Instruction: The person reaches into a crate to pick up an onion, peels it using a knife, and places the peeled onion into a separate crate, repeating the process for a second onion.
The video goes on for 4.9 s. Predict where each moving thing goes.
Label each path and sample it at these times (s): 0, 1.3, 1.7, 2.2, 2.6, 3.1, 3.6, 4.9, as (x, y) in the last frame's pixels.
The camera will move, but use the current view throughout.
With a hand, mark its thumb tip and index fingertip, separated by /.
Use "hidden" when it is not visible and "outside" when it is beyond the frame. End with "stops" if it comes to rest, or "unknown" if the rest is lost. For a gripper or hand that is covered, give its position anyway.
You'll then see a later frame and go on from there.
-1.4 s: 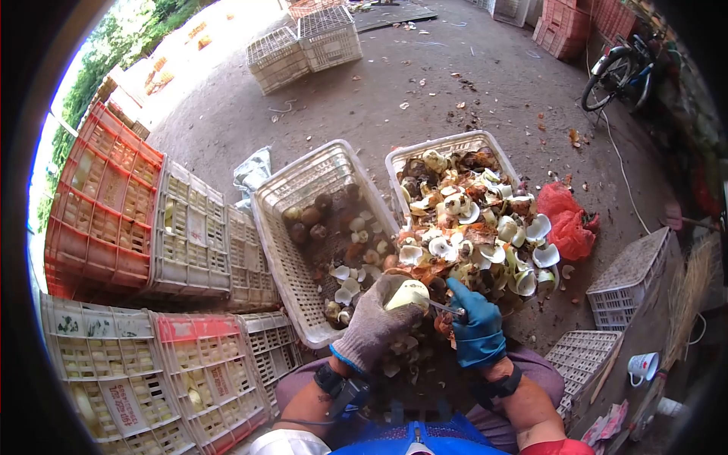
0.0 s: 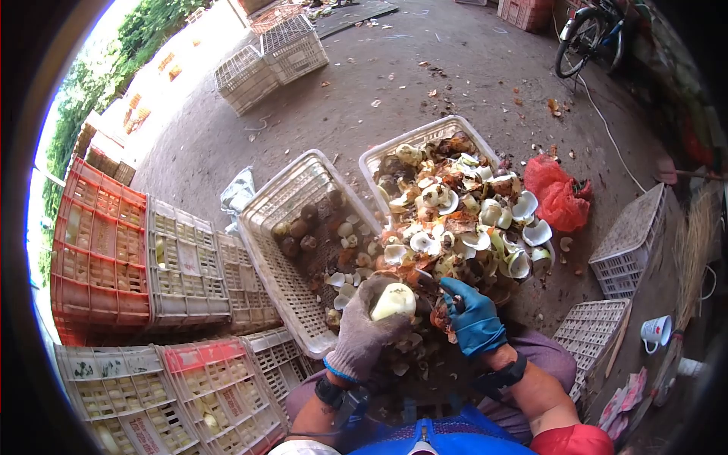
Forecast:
pale peeled onion: (394, 303) (404, 306) (412, 318) (408, 324) (411, 324) (410, 315) (403, 309) (401, 308)
curved knife: (439, 287) (440, 305) (426, 312) (424, 304) (428, 288) (451, 274) (450, 271) (447, 275)
left hand: (408, 312)/(395, 284) (426, 322)/(406, 289) (427, 337)/(411, 293) (426, 341)/(409, 305) (426, 343)/(413, 306) (417, 325)/(410, 295) (402, 318)/(398, 276) (413, 320)/(404, 294)
right hand: (447, 302)/(447, 278) (427, 315)/(429, 282) (434, 318)/(427, 292) (427, 323)/(422, 305) (430, 318)/(428, 313) (440, 308)/(434, 302) (433, 315)/(420, 295) (435, 309)/(435, 291)

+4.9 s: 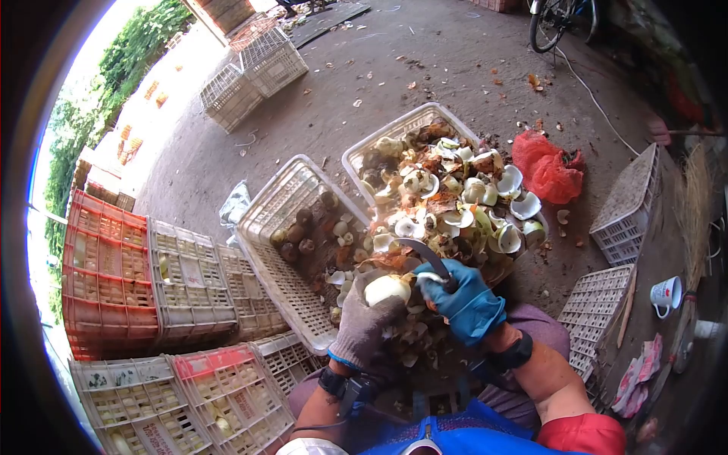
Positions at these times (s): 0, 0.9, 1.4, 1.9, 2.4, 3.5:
curved knife: (429, 255) (408, 276) (414, 265) (405, 277) (414, 278) (413, 262)
left hand: (399, 301)/(390, 278) (405, 317)/(396, 286) (405, 297)/(386, 273) (395, 295)/(396, 277) (410, 302)/(400, 276) (415, 304)/(401, 273)
right hand: (420, 289)/(420, 272) (415, 301)/(409, 286) (418, 284)/(419, 264) (404, 305)/(406, 264) (416, 301)/(407, 270) (414, 285)/(415, 276)

